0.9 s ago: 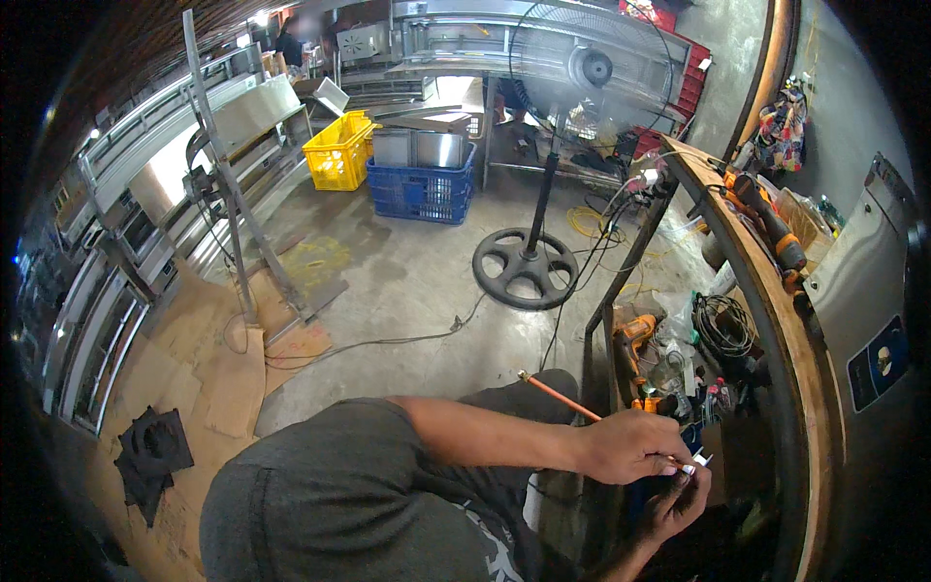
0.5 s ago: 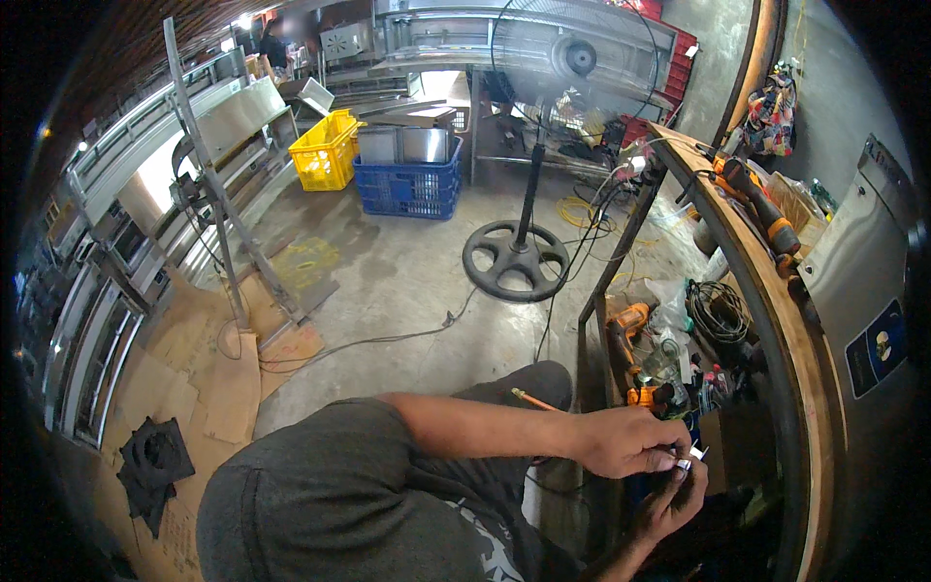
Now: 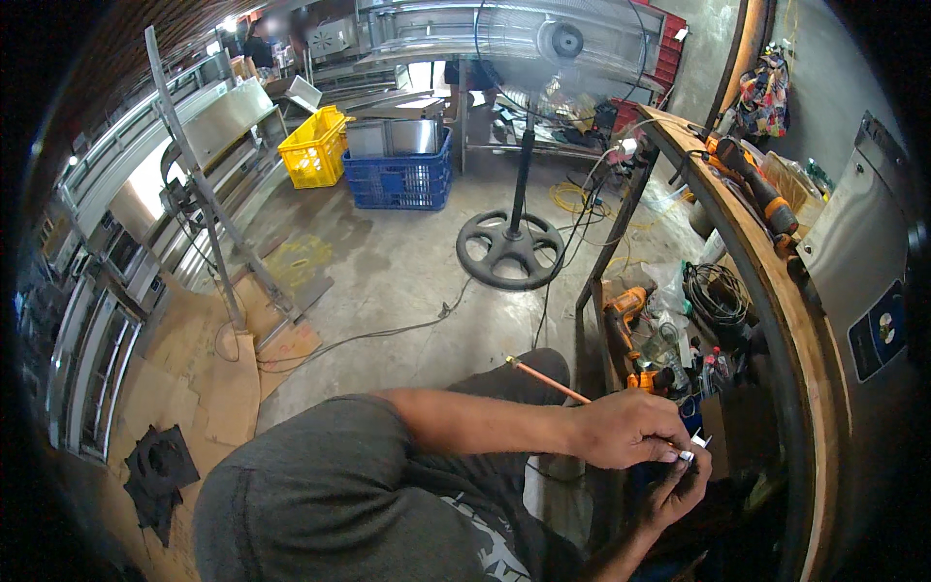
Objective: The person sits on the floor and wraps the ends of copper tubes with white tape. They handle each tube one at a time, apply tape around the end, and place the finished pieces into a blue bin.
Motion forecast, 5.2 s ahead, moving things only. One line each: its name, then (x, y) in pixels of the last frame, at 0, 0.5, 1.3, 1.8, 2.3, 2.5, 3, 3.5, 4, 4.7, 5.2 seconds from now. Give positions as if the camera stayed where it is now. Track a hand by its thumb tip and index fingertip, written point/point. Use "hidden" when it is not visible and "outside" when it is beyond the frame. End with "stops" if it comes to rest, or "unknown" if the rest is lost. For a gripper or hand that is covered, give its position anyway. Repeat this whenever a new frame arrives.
copper tube with brass nut: (582, 400) (606, 395) (591, 402) (587, 401) (607, 393) (595, 397) (604, 396) (576, 404) (584, 410) (568, 411) (653, 447)
left hand: (668, 460)/(679, 447) (675, 462)/(689, 447) (672, 469)/(678, 452) (672, 467)/(679, 445) (675, 464)/(681, 449) (669, 470)/(677, 458) (666, 475)/(674, 459) (669, 481)/(669, 470) (672, 487)/(671, 468) (666, 480)/(653, 464) (660, 444)/(645, 454)
right hand: (683, 457)/(683, 444) (689, 463)/(686, 454) (680, 464)/(686, 450) (678, 466)/(681, 450) (690, 466)/(686, 456) (685, 471)/(684, 459) (685, 470)/(687, 457) (680, 483)/(684, 471) (679, 481)/(686, 473) (664, 472)/(675, 466) (659, 459)/(666, 451)

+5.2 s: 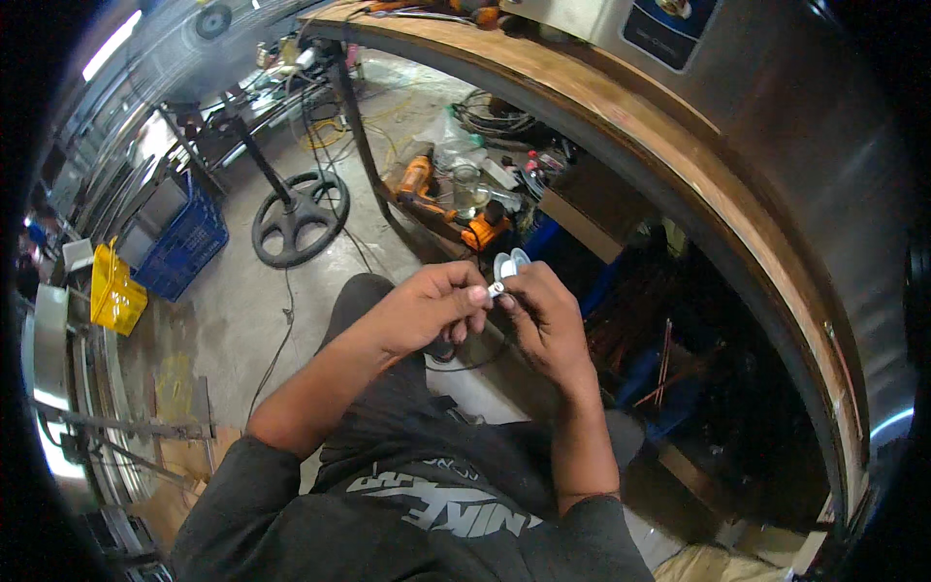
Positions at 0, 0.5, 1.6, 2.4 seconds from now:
copper tube with brass nut: (484, 297) (503, 294) (384, 327) (428, 343)
white tape spool: (511, 265) (524, 270) (529, 275) hidden
left hand: (486, 290)/(483, 308) (500, 293)/(497, 307) (515, 295)/(501, 281) (498, 219)/(523, 221)
right hand: (504, 301)/(503, 290) (514, 301)/(516, 293) (517, 292)/(519, 281) (550, 342)/(552, 345)

